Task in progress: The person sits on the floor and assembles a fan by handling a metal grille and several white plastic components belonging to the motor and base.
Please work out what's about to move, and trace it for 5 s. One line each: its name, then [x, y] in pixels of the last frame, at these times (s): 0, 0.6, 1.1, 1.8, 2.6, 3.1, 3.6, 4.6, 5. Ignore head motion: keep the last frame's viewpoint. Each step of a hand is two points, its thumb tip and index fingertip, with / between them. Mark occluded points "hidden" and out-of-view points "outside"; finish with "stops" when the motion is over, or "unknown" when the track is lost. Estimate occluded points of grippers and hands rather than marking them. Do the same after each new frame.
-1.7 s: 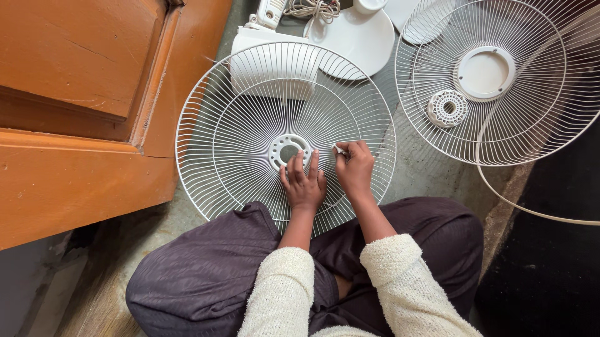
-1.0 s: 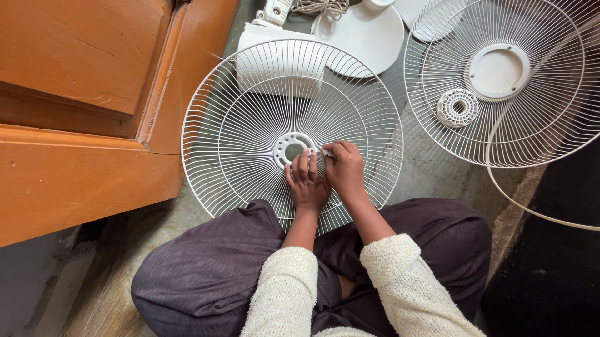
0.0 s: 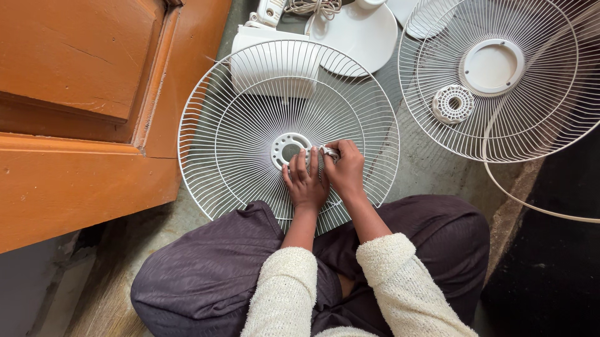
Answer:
small white cleaning wipe: [329, 152] [351, 150] [361, 143] [337, 148] hidden hidden [358, 147] [344, 151] [332, 151]
right hand: [324, 150]/[329, 147] [345, 147]/[350, 146] [359, 144]/[361, 139] [337, 150]/[338, 144] [324, 158]/[319, 152] [349, 164]/[344, 158] [361, 148]/[358, 143] [344, 150]/[344, 145] [335, 151]/[333, 147]

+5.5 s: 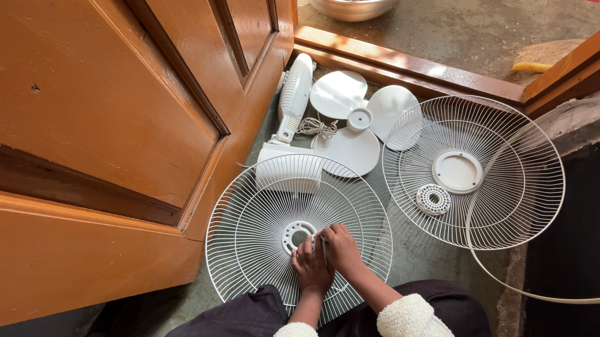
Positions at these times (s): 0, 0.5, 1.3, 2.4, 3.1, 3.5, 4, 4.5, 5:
small white cleaning wipe: [330, 235] [330, 235] [349, 229] [352, 228] [337, 231] [331, 233] [336, 232] [340, 231] [352, 224]
right hand: [324, 237]/[324, 235] [332, 236]/[332, 233] [351, 232]/[350, 226] [352, 227]/[352, 223] [338, 231]/[336, 226] [333, 233]/[330, 229] [327, 236]/[325, 232] [341, 232]/[338, 228] [352, 225]/[350, 220]

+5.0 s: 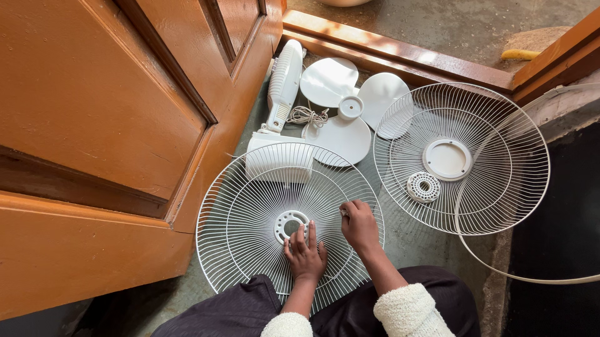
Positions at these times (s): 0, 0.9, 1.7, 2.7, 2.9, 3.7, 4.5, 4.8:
small white cleaning wipe: [344, 213] [329, 217] hidden [333, 218] [336, 218] [362, 225] hidden hidden
left hand: [320, 242]/[311, 223] [320, 243]/[310, 223] [322, 242]/[308, 224] [319, 244]/[312, 223] [320, 244]/[312, 223] [320, 244]/[312, 223] [314, 253]/[316, 237] [313, 252]/[314, 236]
right hand: [344, 213]/[342, 209] [329, 217]/[327, 213] [316, 226]/[312, 219] [335, 221]/[332, 216] [339, 219]/[335, 215] [360, 226]/[359, 220] [354, 270]/[350, 265] [361, 249]/[351, 246]

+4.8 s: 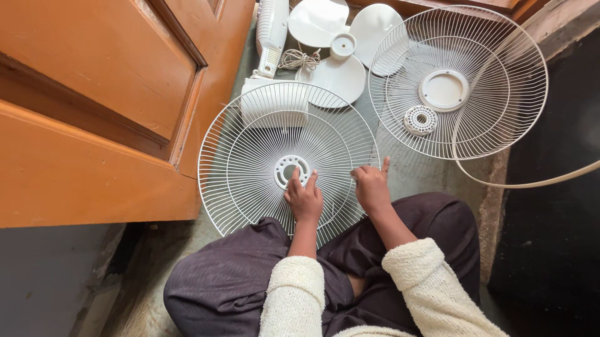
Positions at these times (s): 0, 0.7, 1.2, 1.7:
right hand: [360, 177]/[351, 175] [335, 176]/[329, 173] [337, 176]/[331, 171] [322, 175]/[320, 173]

